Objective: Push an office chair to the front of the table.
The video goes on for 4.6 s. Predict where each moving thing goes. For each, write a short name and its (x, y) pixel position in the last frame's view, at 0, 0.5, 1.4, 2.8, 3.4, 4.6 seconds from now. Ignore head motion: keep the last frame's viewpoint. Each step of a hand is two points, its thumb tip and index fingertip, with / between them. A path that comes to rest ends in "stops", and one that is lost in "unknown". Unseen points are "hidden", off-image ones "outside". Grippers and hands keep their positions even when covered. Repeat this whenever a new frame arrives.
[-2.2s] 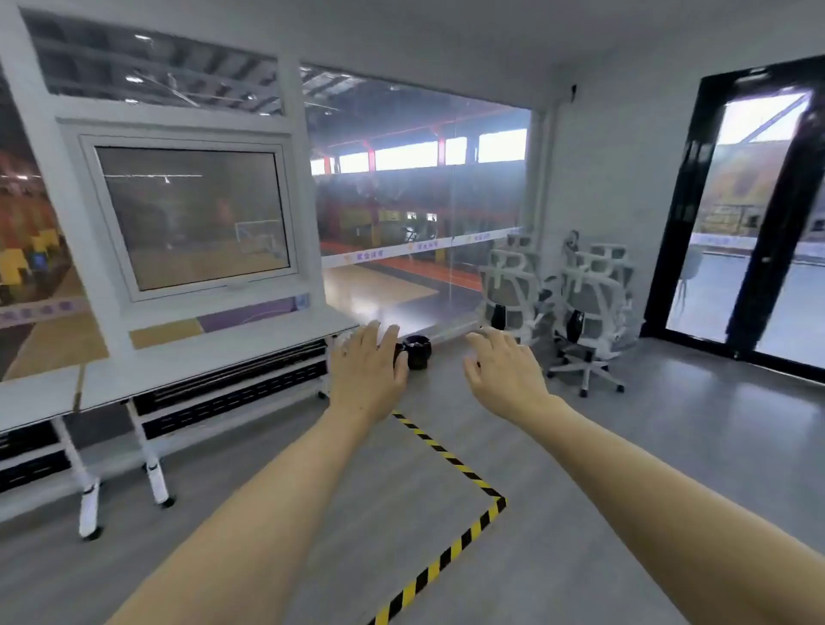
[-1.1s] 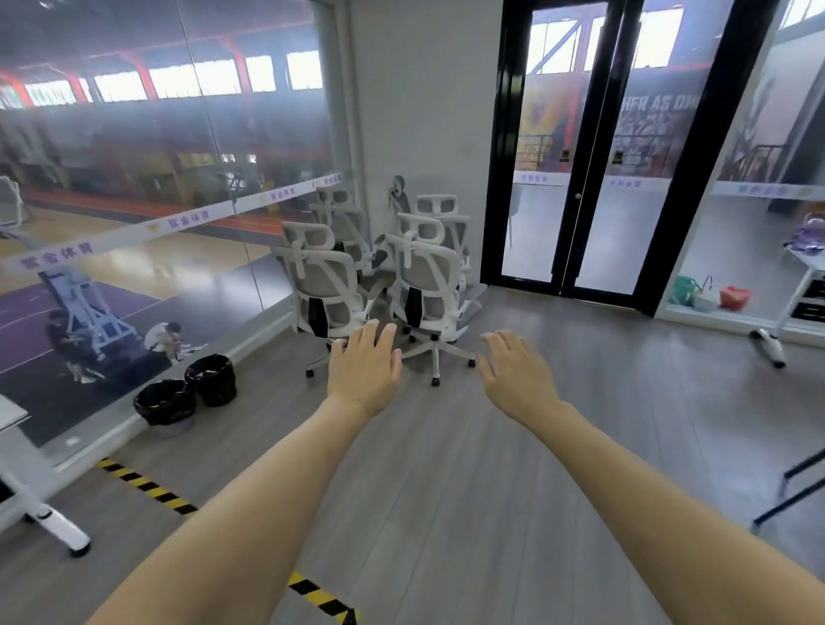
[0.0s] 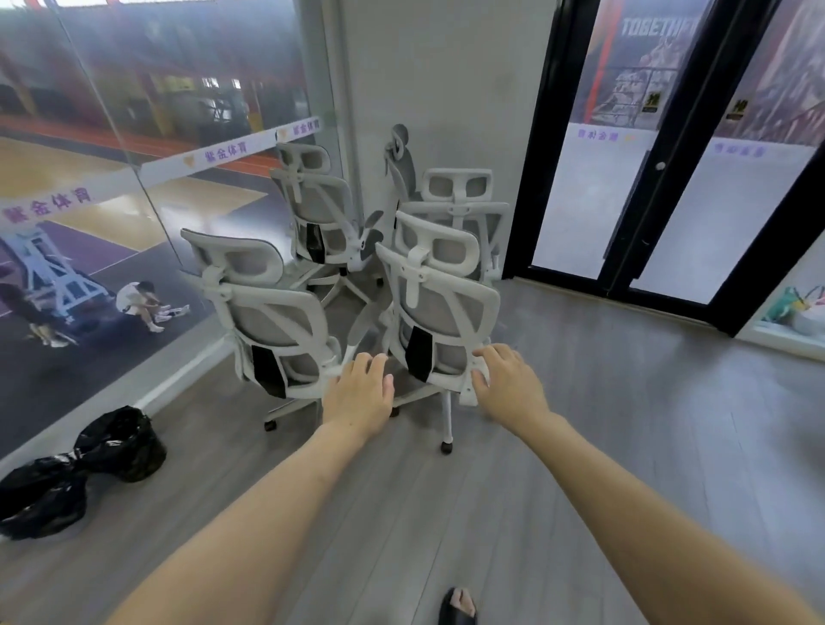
white office chair with grey mesh: (436, 329) (436, 329) (435, 320) (464, 388) (442, 488) outside
left hand: (386, 375)/(383, 361) (386, 292)/(383, 290) (396, 259)/(402, 249) (448, 363)/(455, 337) (492, 550)/(469, 487) unknown
right hand: (478, 371)/(476, 354) (444, 279)/(446, 273) (454, 288)/(455, 277) (540, 359)/(531, 345) (558, 447)/(543, 436) outside

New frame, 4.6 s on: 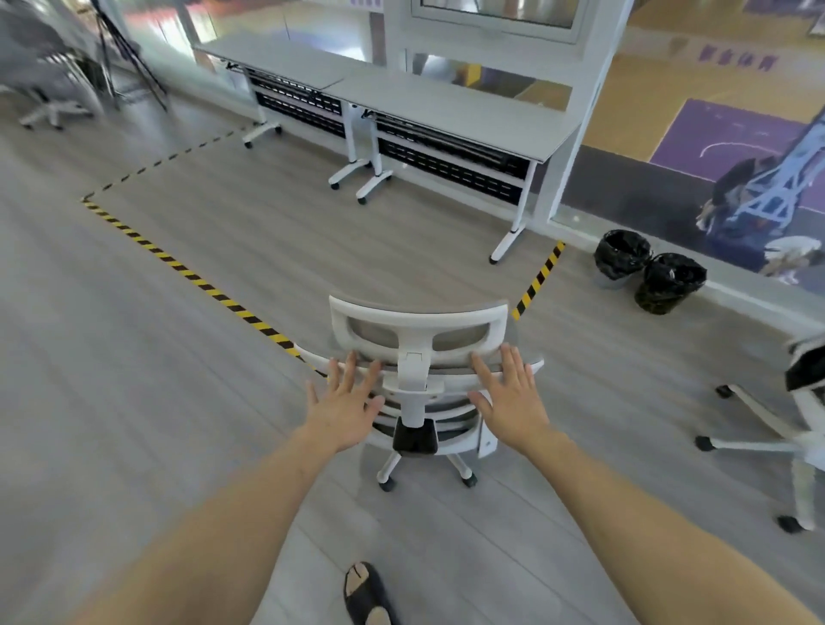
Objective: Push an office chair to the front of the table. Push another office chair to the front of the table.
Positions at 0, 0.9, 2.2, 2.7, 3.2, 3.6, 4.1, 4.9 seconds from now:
white office chair with grey mesh: (419, 387) (231, 200) (105, 87) (85, 63) (61, 43) (57, 35) (54, 31) (35, 26)
left hand: (379, 394)/(376, 359) (221, 221)/(215, 208) (100, 105)/(94, 98) (81, 82)/(75, 72) (60, 62)/(56, 54) (54, 54)/(52, 47) (52, 46)/(49, 42) (93, 37)/(102, 35)
right hand: (474, 387)/(478, 350) (283, 207)/(281, 190) (146, 97)/(142, 86) (123, 74)/(118, 63) (99, 55)/(97, 47) (89, 45)/(91, 40) (87, 43)/(88, 35) (116, 45)/(129, 46)

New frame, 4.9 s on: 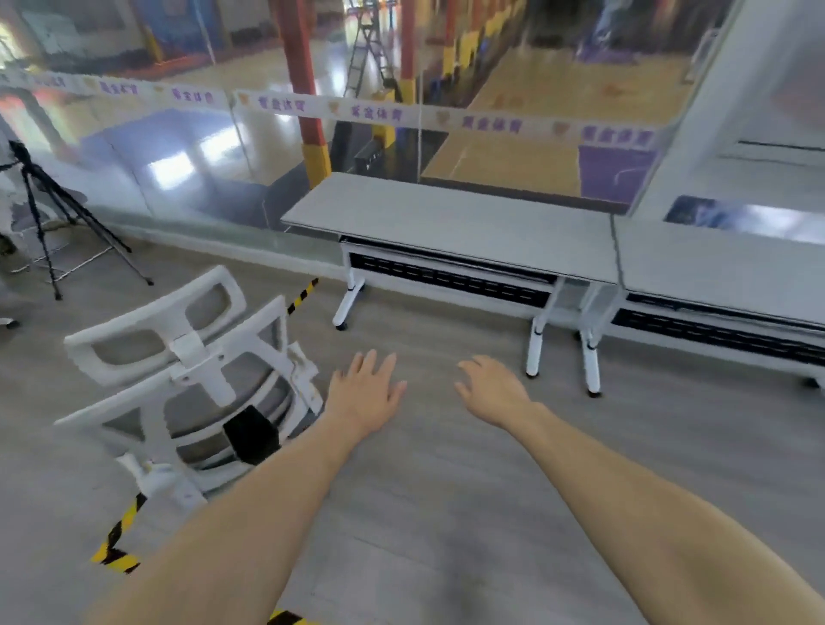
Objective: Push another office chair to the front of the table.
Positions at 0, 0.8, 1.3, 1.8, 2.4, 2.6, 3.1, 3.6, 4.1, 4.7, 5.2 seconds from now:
left hand: (400, 381)/(390, 354) outside outside outside outside outside outside outside outside outside outside
right hand: (458, 382)/(462, 363) outside outside outside outside outside outside outside outside outside outside

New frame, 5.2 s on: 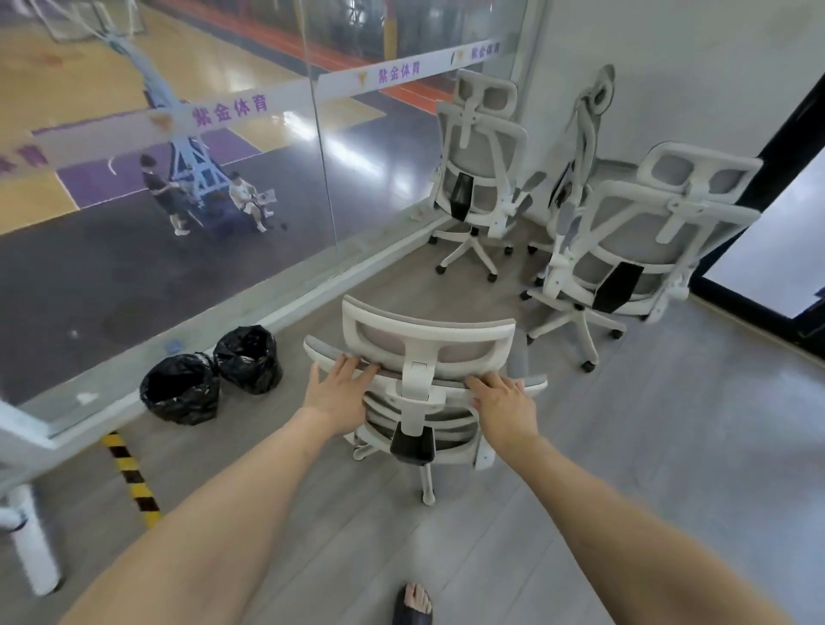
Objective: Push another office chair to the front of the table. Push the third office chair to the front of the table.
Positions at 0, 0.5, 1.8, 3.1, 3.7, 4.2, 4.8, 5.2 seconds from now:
white office chair with grey mesh: (420, 393) (371, 517) hidden hidden hidden hidden hidden hidden
left hand: (355, 402)/(373, 360) outside/(296, 576) unknown
right hand: (480, 402)/(467, 380) (462, 566)/(438, 540) unknown

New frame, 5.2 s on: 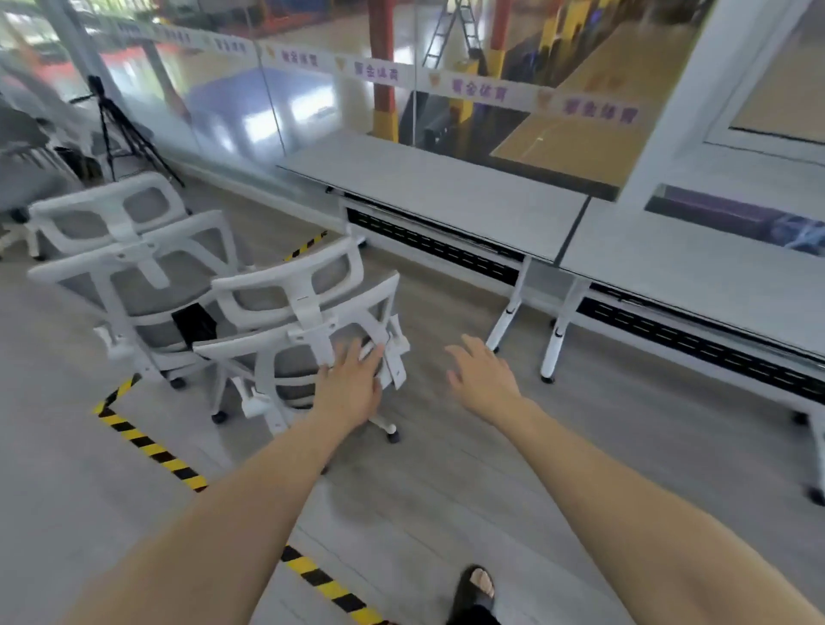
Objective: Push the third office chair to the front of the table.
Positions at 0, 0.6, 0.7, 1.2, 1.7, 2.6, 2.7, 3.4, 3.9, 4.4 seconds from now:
white office chair with grey mesh: (309, 361) (456, 426) stops
left hand: (374, 380)/(377, 345) outside outside unknown
right hand: (453, 371)/(451, 348) outside outside unknown

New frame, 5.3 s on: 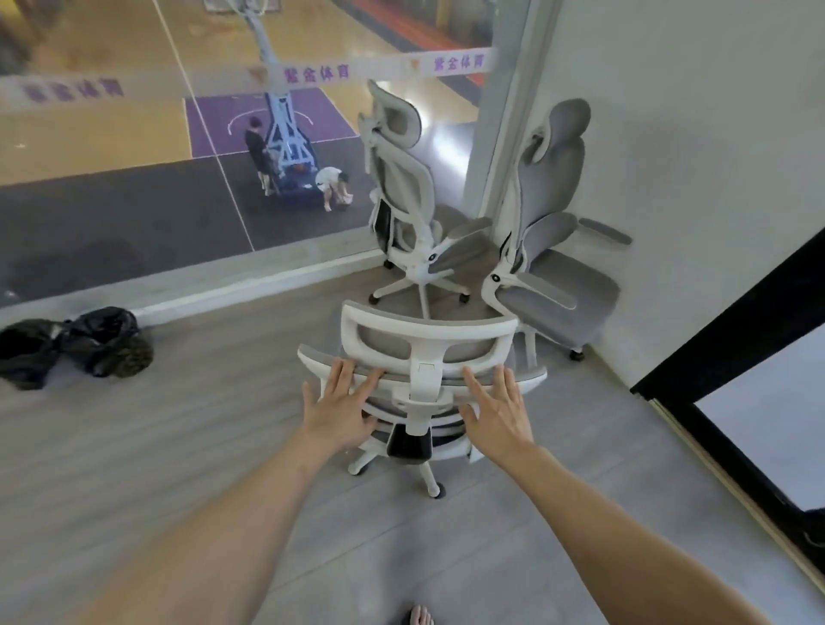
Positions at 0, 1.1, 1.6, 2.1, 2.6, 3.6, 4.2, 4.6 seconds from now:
white office chair with grey mesh: (419, 396) outside outside outside outside outside hidden hidden
left hand: (375, 412)/(378, 365) outside outside unknown
right hand: (464, 400)/(470, 363) outside outside outside unknown

